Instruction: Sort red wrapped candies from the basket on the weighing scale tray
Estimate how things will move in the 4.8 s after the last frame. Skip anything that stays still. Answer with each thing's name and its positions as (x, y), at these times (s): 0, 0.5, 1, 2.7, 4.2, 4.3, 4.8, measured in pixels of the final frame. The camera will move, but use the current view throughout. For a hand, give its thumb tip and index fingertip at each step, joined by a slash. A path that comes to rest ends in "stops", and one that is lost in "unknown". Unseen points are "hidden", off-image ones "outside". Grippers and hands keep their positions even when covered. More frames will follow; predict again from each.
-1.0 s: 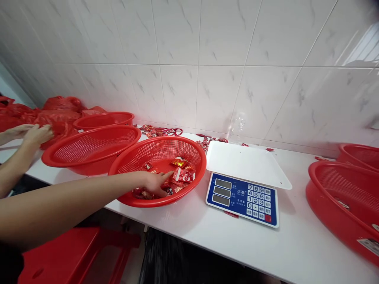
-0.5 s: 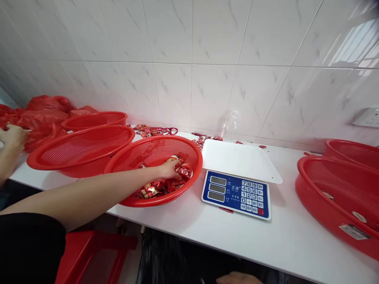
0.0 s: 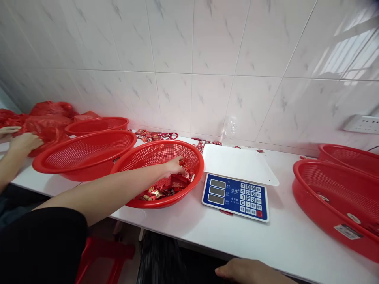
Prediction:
red and white candy packet: hidden (190, 142) (226, 152) (246, 159) stops
left hand: (187, 174)/(184, 158) (190, 145)/(190, 137) (227, 149)/(229, 145) unknown
right hand: (232, 281)/(218, 274) (235, 199)/(225, 189) (251, 174)/(246, 170) (245, 178)/(240, 175) (245, 176)/(239, 174) (245, 177)/(239, 173) (244, 182)/(238, 178)

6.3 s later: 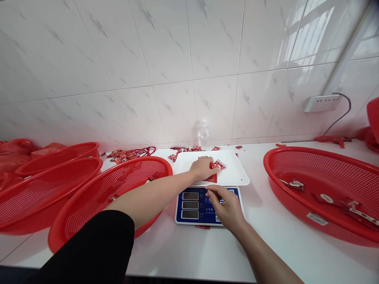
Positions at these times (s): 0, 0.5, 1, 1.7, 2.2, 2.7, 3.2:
red plastic candy basket: (114, 201) (114, 201) (114, 201) (114, 201) (114, 201) (115, 194) (125, 167)
red and white candy packet: (219, 166) (205, 158) (211, 179) (112, 156) hidden hidden hidden
flat red candy packet: (211, 178) (211, 178) (199, 183) hidden hidden hidden hidden
left hand: (219, 170)/(213, 166) (208, 161)/(206, 159) (210, 185)/(210, 176) (121, 158)/(113, 157) (91, 177)/(90, 175) (131, 222)/(145, 209) (147, 180)/(150, 173)
right hand: (211, 193)/(204, 190) (210, 193)/(205, 189) (209, 193)/(205, 190) (208, 201)/(207, 196) (204, 205)/(200, 199) (252, 200)/(256, 191) (243, 186)/(237, 184)

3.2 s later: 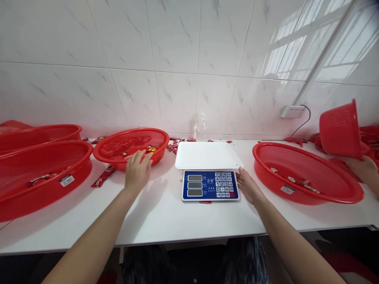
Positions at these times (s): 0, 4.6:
digital scale with white tray: (210, 169) (218, 163)
left hand: (153, 162)/(155, 156) (196, 139)/(186, 125)
right hand: (239, 167)/(233, 167) (229, 182)/(217, 178)

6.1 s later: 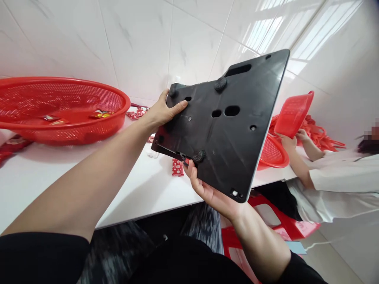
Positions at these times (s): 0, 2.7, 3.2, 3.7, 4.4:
digital scale with white tray: (222, 126) (224, 156) (242, 144) (223, 136) (212, 144)
right hand: (209, 166)/(196, 154) (200, 184)/(184, 194) unknown

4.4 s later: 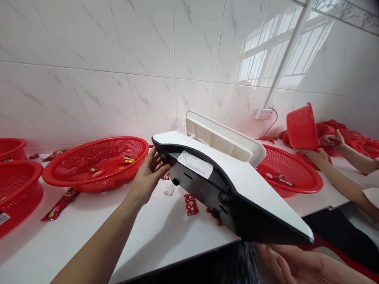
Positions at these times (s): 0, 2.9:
digital scale with white tray: (222, 177) (197, 195)
left hand: (172, 163)/(161, 140) (149, 167)/(165, 167)
right hand: (270, 249)/(254, 245) (234, 187)/(227, 174)

